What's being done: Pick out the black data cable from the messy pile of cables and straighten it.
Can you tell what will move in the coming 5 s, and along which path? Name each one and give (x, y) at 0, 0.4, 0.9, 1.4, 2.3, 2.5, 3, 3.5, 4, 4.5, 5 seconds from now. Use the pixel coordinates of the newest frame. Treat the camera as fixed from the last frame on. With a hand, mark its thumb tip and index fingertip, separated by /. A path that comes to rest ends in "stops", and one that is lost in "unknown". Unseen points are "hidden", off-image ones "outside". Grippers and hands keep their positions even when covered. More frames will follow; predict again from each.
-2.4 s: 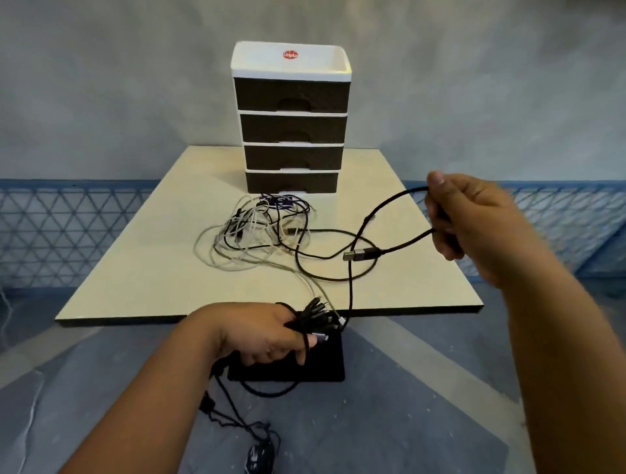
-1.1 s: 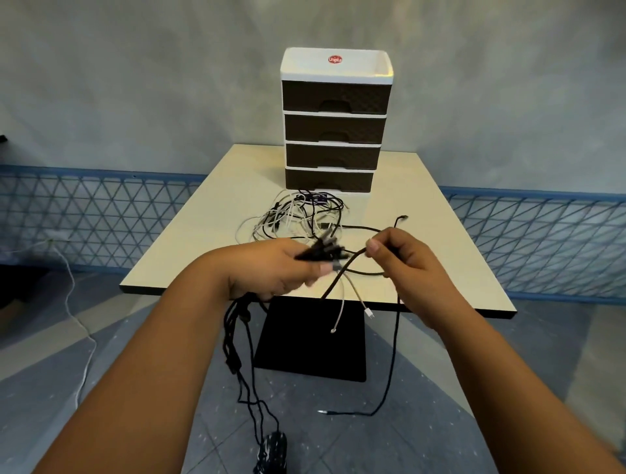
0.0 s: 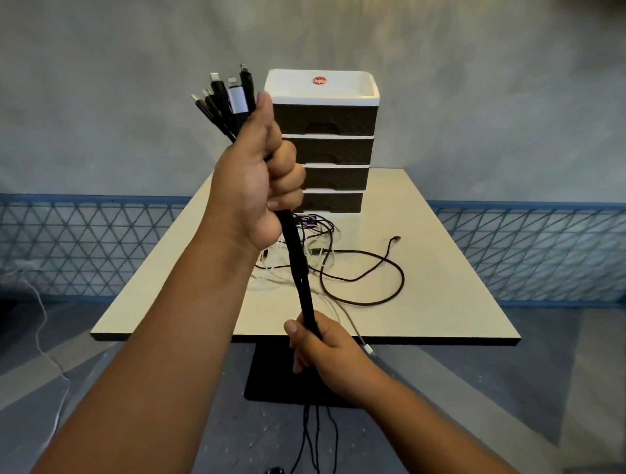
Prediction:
bundle of black cables: (296, 252) (285, 222) (291, 207) (308, 208) (314, 213) (310, 218) (288, 209) (280, 222) (294, 218) (279, 193) (262, 208)
thick black data cable: (377, 302) (377, 302) (362, 313) (374, 316) (347, 243) (344, 243) (336, 259) (370, 126) (314, 116) (263, 88) (250, 114)
left hand: (269, 102)/(261, 159) (260, 106)/(255, 142) (287, 124)/(276, 146) (310, 135)/(300, 154) (325, 142)/(335, 162) (316, 147)/(325, 161) (257, 136)/(266, 147) (284, 154)/(287, 146) (309, 154)/(309, 163) (261, 118)/(271, 115) (250, 135)/(254, 138)
right hand: (285, 324)/(295, 340) (303, 297)/(305, 295) (355, 249)/(350, 246) (359, 233)/(361, 237) (321, 173)/(319, 177) (312, 180)/(310, 184) (332, 242)/(346, 250) (366, 149)/(369, 158) (345, 148)/(334, 147) (318, 198)/(318, 198) (336, 126)/(330, 134)

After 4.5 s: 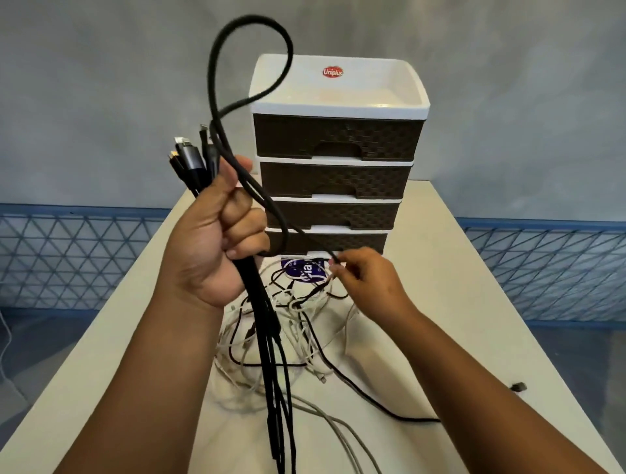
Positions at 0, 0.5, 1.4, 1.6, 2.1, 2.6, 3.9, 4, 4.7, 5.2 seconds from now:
bundle of black cables: (266, 318) (237, 334) outside hidden hidden hidden outside outside (295, 384) (296, 368)
thick black data cable: (240, 103) (215, 152) (331, 273) (352, 433) hidden hidden hidden hidden hidden hidden
left hand: (233, 165)/(251, 166) (215, 191)/(221, 199) (303, 353)/(335, 382) outside unknown
right hand: (331, 263)/(330, 260) (368, 168)/(358, 181) (577, 390)/(546, 419) outside outside outside outside outside (439, 394)/(431, 418) (441, 356)/(435, 364)

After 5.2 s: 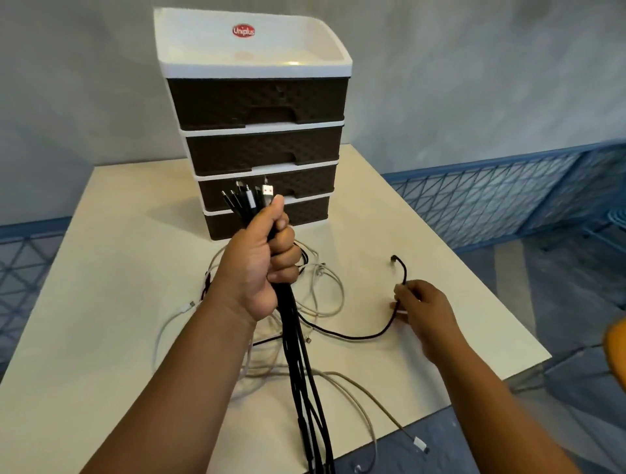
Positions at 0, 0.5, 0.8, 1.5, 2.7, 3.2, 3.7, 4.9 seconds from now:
bundle of black cables: (291, 332) (303, 321) (292, 326) (224, 343) (189, 364) (200, 433) outside outside
black braided data cable: (352, 338) (306, 272) (282, 305) (268, 280) (312, 332) (315, 342) (489, 382) hidden
left hand: (279, 198)/(279, 227) (277, 192)/(308, 218) (257, 206)/(263, 230) (107, 206)/(135, 241) (209, 225)/(223, 240) (235, 256)/(253, 283) (527, 462)/outside unknown
right hand: (400, 289)/(396, 297) (305, 272)/(310, 282) (293, 313)/(303, 320) (329, 274)/(328, 285) (260, 251)/(261, 256) (348, 184)/(343, 188) outside outside

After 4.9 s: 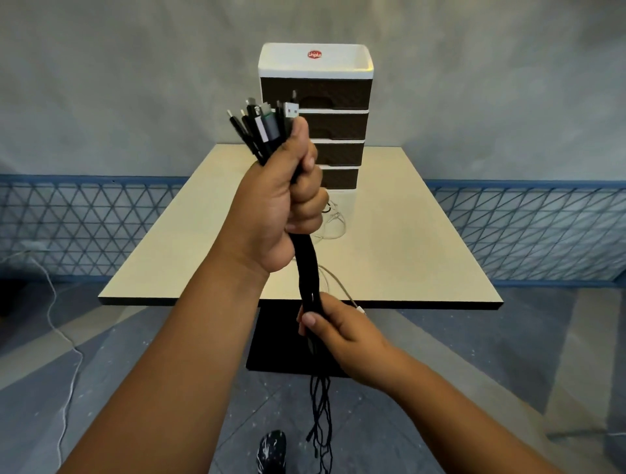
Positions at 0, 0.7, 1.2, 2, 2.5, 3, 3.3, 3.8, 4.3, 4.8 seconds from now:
bundle of black cables: (309, 279) (246, 218) (223, 193) (226, 187) (234, 189) (234, 189) (239, 190) (242, 188) (233, 176) (252, 201)
thin black data cable: (327, 207) (327, 207) (327, 207) (306, 229) (305, 202) (304, 198) (306, 191) (284, 190) (287, 185) (318, 179)
tangle of white cables: (330, 225) (330, 225) (330, 225) (330, 225) (261, 147) (256, 129) (249, 135) (266, 185) (281, 193) (275, 150)
left hand: (299, 128)/(304, 168) (220, 124)/(207, 146) (216, 125)/(203, 140) (229, 132)/(215, 145) (236, 130)/(224, 143) (234, 127)/(230, 140) (239, 122)/(252, 135) (235, 127)/(240, 139) (208, 111)/(217, 123) (263, 135)/(272, 141)
right hand: (303, 315)/(304, 324) (276, 271)/(271, 267) (291, 207)/(286, 211) (287, 200)/(286, 201) (298, 114)/(296, 113) (302, 89)/(301, 87) (280, 116)/(278, 116) (280, 187)/(278, 188) (300, 188)/(303, 185) (297, 127)/(298, 141)

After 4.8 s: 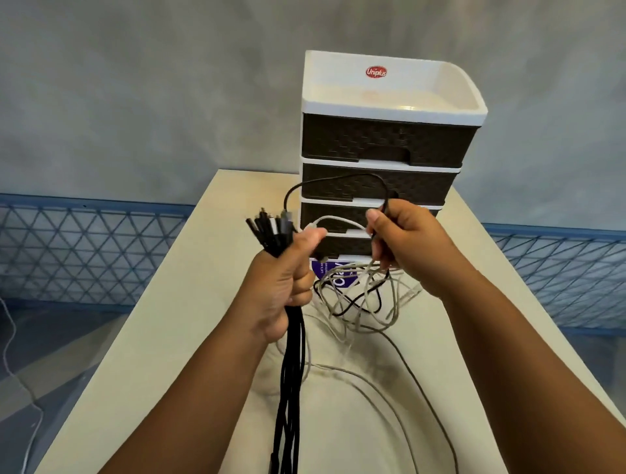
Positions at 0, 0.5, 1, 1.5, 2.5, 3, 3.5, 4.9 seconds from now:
bundle of black cables: (293, 357) (307, 362) (287, 367) (306, 364) (301, 355) (278, 351) (277, 345) (290, 370)
thin black data cable: (381, 274) (372, 251) (402, 198) (389, 271) (361, 280) (360, 261) (351, 264) (386, 172)
tangle of white cables: (357, 298) (362, 295) (353, 297) (359, 323) (345, 328) (339, 317) (325, 328) (334, 318)
left hand: (317, 234)/(325, 231) (357, 263)/(345, 278) (320, 277)/(314, 294) (338, 252)/(342, 263) (320, 247)/(314, 250) (273, 249)/(271, 250) (273, 227)/(271, 231) (343, 275)/(340, 273)
right hand: (369, 212)/(368, 233) (372, 165)/(368, 186) (458, 86)/(441, 112) (355, 198)/(361, 218) (342, 241)/(339, 249) (433, 219)/(422, 222) (410, 289)/(429, 278) (419, 116)/(408, 125)

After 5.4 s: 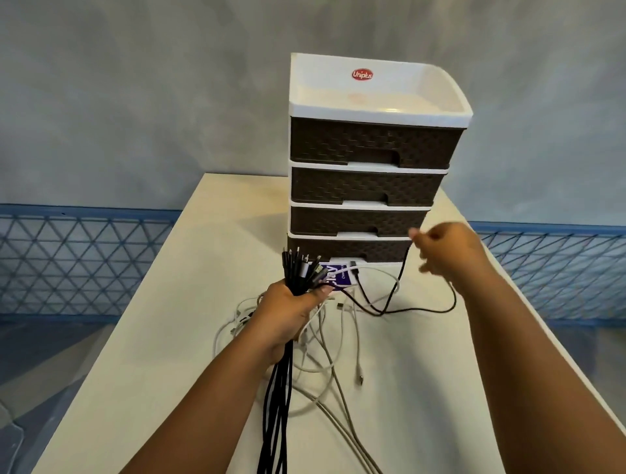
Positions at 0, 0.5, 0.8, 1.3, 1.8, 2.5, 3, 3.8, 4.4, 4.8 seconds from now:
bundle of black cables: (281, 381) (282, 381) (282, 383) (282, 381) (281, 382) (276, 380) (269, 382) (271, 380) (252, 381) (246, 392)
thin black data cable: (399, 274) (408, 283) (379, 274) (438, 227) (428, 275) (360, 305) (335, 375) (335, 361) (351, 323) (375, 313)
tangle of white cables: (318, 337) (321, 340) (320, 338) (321, 332) (303, 349) stops
left hand: (326, 283)/(323, 276) (332, 285)/(326, 286) (333, 284)/(328, 286) (336, 289)/(330, 287) (324, 290)/(318, 291) (274, 247)/(307, 276) (282, 264)/(298, 267) (256, 253)/(260, 284) (222, 256)/(231, 282) (224, 254)/(226, 286)
right hand: (410, 230)/(417, 250) (326, 285)/(325, 281) (347, 231)/(342, 240) (466, 145)/(456, 155) (404, 202)/(394, 215) (348, 264)/(330, 269) (294, 332)/(299, 340) (361, 279)/(356, 287) (427, 307)/(428, 312) (482, 249)/(470, 253)

